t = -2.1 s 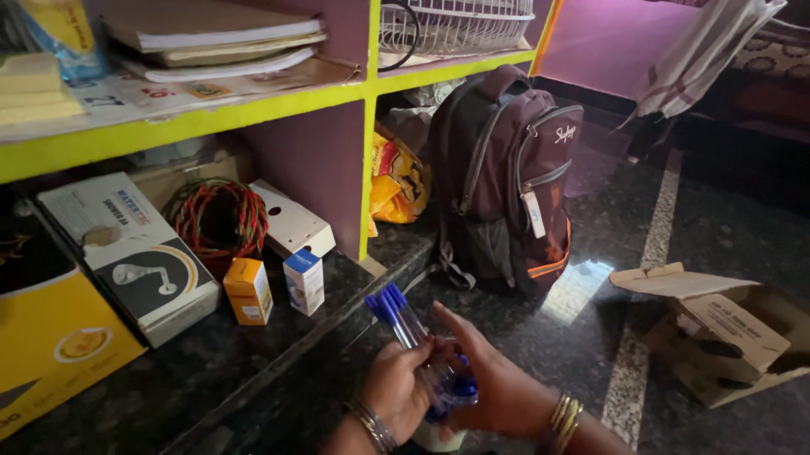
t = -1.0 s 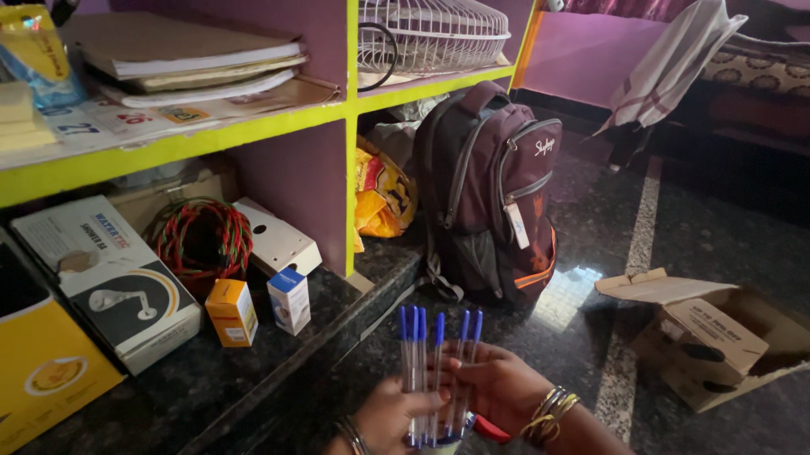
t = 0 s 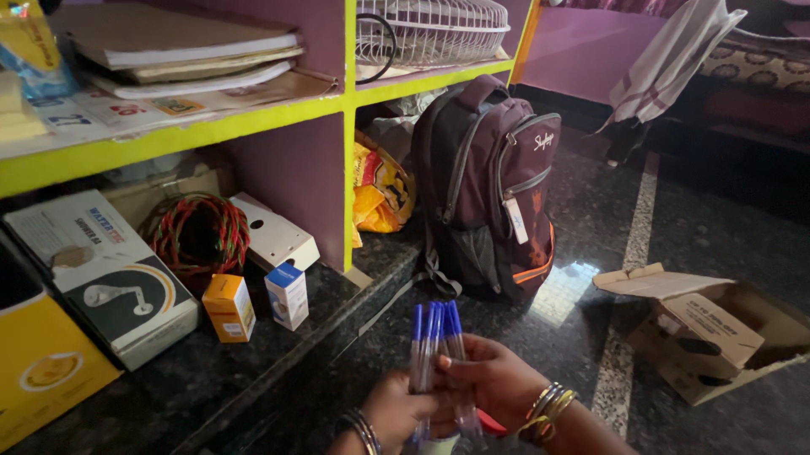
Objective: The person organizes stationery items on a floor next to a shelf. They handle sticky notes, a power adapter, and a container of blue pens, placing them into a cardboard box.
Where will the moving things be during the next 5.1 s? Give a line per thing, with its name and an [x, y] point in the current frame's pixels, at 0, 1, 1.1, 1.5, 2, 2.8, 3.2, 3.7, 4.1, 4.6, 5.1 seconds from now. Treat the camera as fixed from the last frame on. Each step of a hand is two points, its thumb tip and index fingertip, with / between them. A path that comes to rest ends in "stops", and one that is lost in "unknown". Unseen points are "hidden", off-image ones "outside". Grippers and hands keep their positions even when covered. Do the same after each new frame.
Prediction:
bunch of blue pens: [438, 367] [444, 369] [444, 369] [447, 367] [456, 358] [468, 334] [538, 320] [520, 332] [509, 333] [498, 340] [517, 332]
blue-capped pen: hidden hidden hidden hidden hidden hidden hidden hidden [428, 341] [466, 319] hidden
left hand: [450, 399]/[454, 385] [450, 388]/[454, 383] [446, 385]/[453, 378] [452, 388]/[454, 389] [459, 405]/[459, 379] [393, 327]/[431, 315] [436, 388]/[435, 360] [428, 367]/[427, 356] [408, 300]/[406, 300] [433, 327]/[424, 317] [438, 380]/[441, 354]
right hand: [446, 360]/[433, 358] [452, 349]/[447, 347] [456, 345]/[453, 345] [450, 346]/[446, 344] [449, 342]/[445, 332] [464, 318]/[459, 316] [524, 288]/[530, 318] [507, 304]/[513, 329] [486, 318]/[498, 331] [478, 344]/[476, 350] [502, 303]/[503, 322]

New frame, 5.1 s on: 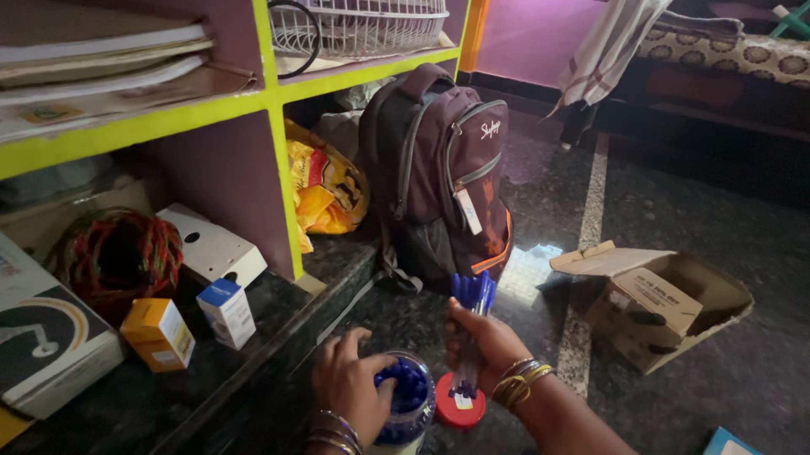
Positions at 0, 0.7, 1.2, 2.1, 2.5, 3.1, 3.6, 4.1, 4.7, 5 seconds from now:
bunch of blue pens: [470, 329] [455, 344] [456, 346] [461, 335] [432, 341] [461, 337] [461, 339] [463, 337] [449, 344] [461, 344]
blue-capped pen: hidden hidden hidden [401, 349] [404, 320] hidden hidden hidden hidden hidden
blue-capped pen: hidden hidden hidden hidden hidden hidden hidden [401, 351] [425, 330] hidden
left hand: [391, 387]/[394, 359] [384, 371]/[394, 366] [387, 361]/[394, 367] [399, 329]/[394, 316] [392, 296]/[377, 292] [405, 393]/[408, 372] [403, 361]/[393, 349] [387, 308]/[377, 303] [432, 330]/[397, 300] [416, 421]/[400, 337]
right hand: [453, 300]/[455, 320] [433, 319]/[440, 337] [434, 323]/[439, 340] [443, 314]/[434, 324] [410, 347]/[408, 337] [436, 321]/[447, 330] [442, 320]/[441, 323] [443, 332]/[439, 324] [429, 344]/[424, 340] [445, 337]/[440, 322]

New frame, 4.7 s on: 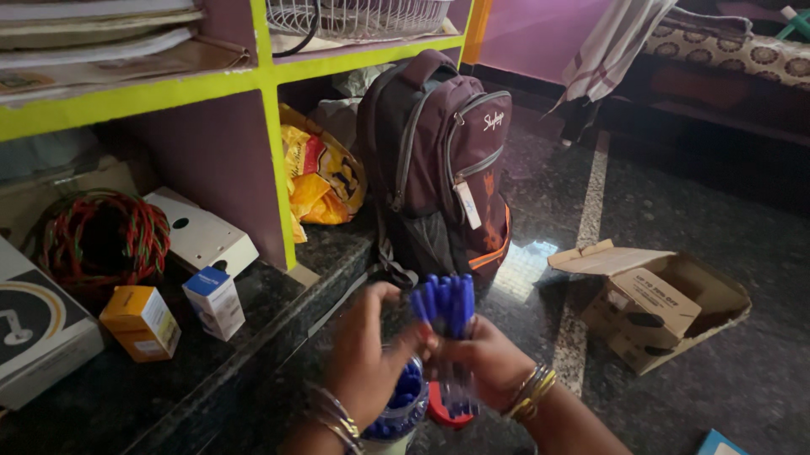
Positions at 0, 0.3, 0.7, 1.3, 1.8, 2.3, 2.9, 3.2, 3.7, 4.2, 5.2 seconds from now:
bunch of blue pens: [448, 339] [460, 339] [435, 353] [412, 380] [409, 389] [405, 397] [400, 399] [408, 403] [402, 402] [390, 403] [403, 419]
clear plastic jar of blue pens: [396, 411] [402, 394] [330, 357] [337, 358] stops
left hand: [432, 324]/[396, 293] [412, 417]/[397, 330] [371, 383]/[380, 306] [429, 385]/[410, 357] [440, 392]/[414, 349] [424, 404]/[410, 376] [427, 406]/[408, 394] [427, 408]/[411, 389] [424, 409]/[407, 396] [414, 409]/[402, 399] [432, 425]/[421, 400]
right hand: [428, 339]/[422, 334] [443, 331]/[438, 316] [411, 361]/[410, 349] [387, 400]/[387, 378] [397, 389]/[391, 376] [400, 405]/[393, 398] [405, 393]/[386, 398] [413, 393]/[394, 398] [412, 385]/[391, 395] [436, 412]/[420, 396] [397, 407]/[393, 394]

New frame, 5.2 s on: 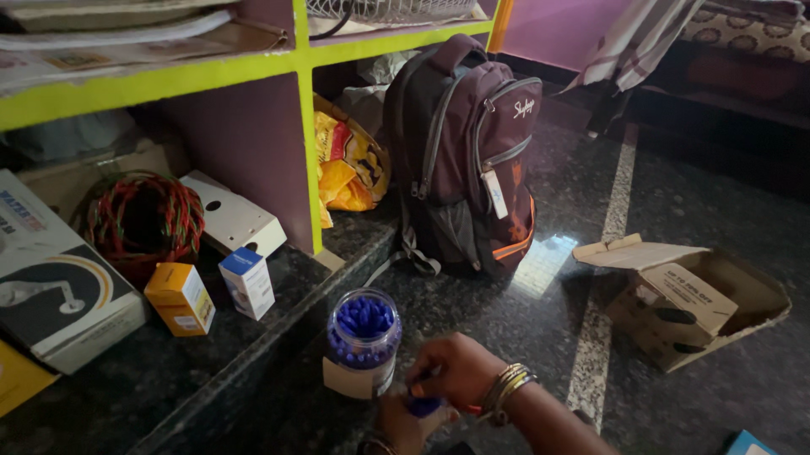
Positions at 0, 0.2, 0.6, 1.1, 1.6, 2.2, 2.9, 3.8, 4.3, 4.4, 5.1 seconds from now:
bunch of blue pens: [421, 404] [417, 395] hidden hidden hidden hidden [422, 357] [466, 346] [469, 332] [478, 329] [764, 358]
open brown cardboard box: [686, 302] [686, 302] [686, 302] [686, 302] [686, 302] [686, 302] [686, 302] [686, 302] [686, 302] [686, 302] [769, 283]
left hand: [449, 412]/[437, 387] [438, 398]/[426, 377] [432, 395]/[420, 374] [429, 393]/[418, 372] [428, 392]/[416, 369] [429, 389]/[416, 365] [427, 388]/[413, 362] [402, 367]/[418, 368] [415, 354]/[438, 364] [423, 355]/[445, 364] [618, 329]/[626, 317]
right hand: [417, 392]/[413, 379] [419, 372]/[413, 358] [385, 412]/[374, 392] [372, 402]/[393, 400] [382, 400]/[407, 408] [378, 397]/[398, 405] [385, 372]/[433, 309] [456, 317]/[463, 325] [442, 325]/[448, 325] [450, 321]/[456, 319] [722, 326]/[716, 321]

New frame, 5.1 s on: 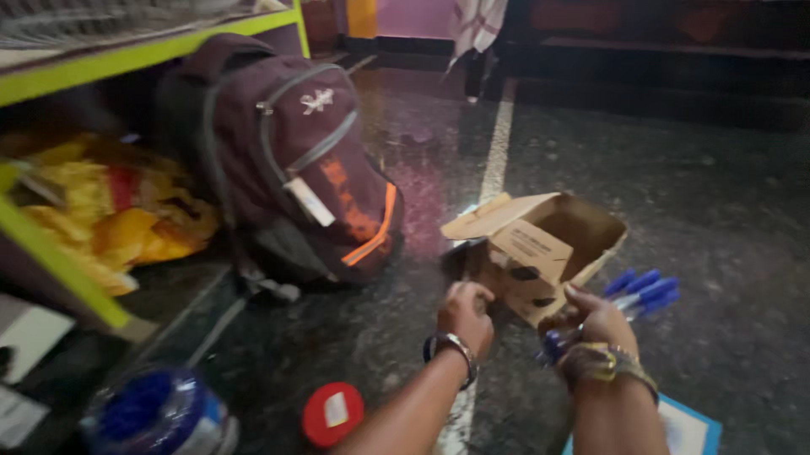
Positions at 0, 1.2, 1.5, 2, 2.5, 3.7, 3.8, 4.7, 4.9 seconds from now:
bunch of blue pens: [610, 312] [575, 276] [416, 326] [402, 335] [384, 330] [206, 437] outside [250, 420] [255, 433]
open brown cardboard box: [538, 255] [481, 296] [407, 355] [342, 384] [305, 377] [295, 388] [316, 377] [290, 382] [310, 379]
left hand: [480, 311]/[486, 296] [410, 308]/[414, 309] [317, 352]/[336, 346] [280, 412]/[300, 398] [237, 414]/[249, 388] [275, 431]/[263, 402] [273, 419]/[275, 391] [270, 432]/[262, 418] [278, 434]/[271, 419]
right hand: [569, 287]/[567, 282] [511, 276]/[510, 270] [416, 338]/[416, 335] [432, 344]/[426, 340] [416, 336]/[409, 325] [347, 395]/[333, 376] [354, 371]/[337, 348] [355, 410]/[344, 371] [357, 403]/[352, 392]

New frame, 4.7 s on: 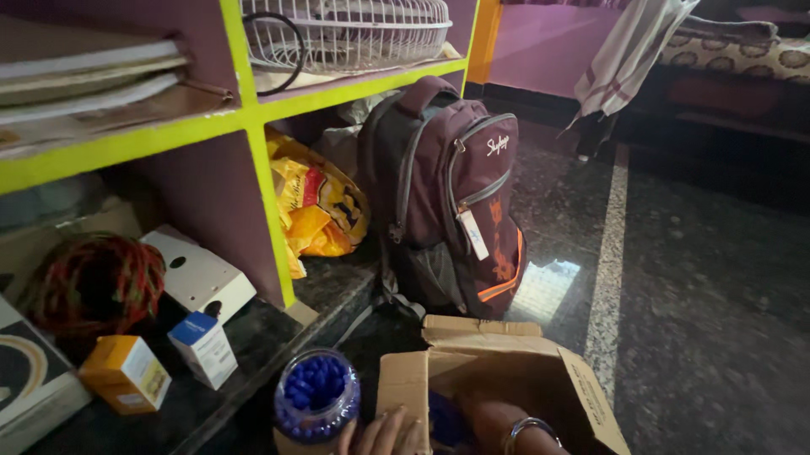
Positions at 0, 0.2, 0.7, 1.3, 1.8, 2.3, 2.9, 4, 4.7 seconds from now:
bunch of blue pens: [449, 421] [452, 434] outside outside outside outside outside outside hidden
clear plastic jar of blue pens: [316, 404] [316, 404] [316, 404] [322, 410] outside outside outside outside outside
open brown cardboard box: [491, 394] [493, 396] [494, 416] stops
small bunch of blue pens: hidden hidden hidden hidden hidden hidden hidden [381, 440] [296, 428]
left hand: [418, 439]/[413, 423] [415, 442]/[413, 426] [391, 433]/[398, 414] [340, 425]/[294, 340] outside/[326, 383] outside/[343, 394] outside/[354, 400] [387, 444]/[389, 399] [320, 421]/[341, 401]
right hand: [470, 439]/[458, 397] [473, 433]/[464, 420] [469, 435]/[469, 429] [468, 403]/[446, 381] outside/[348, 454] outside outside [384, 437]/[375, 414] [362, 404]/[358, 392]

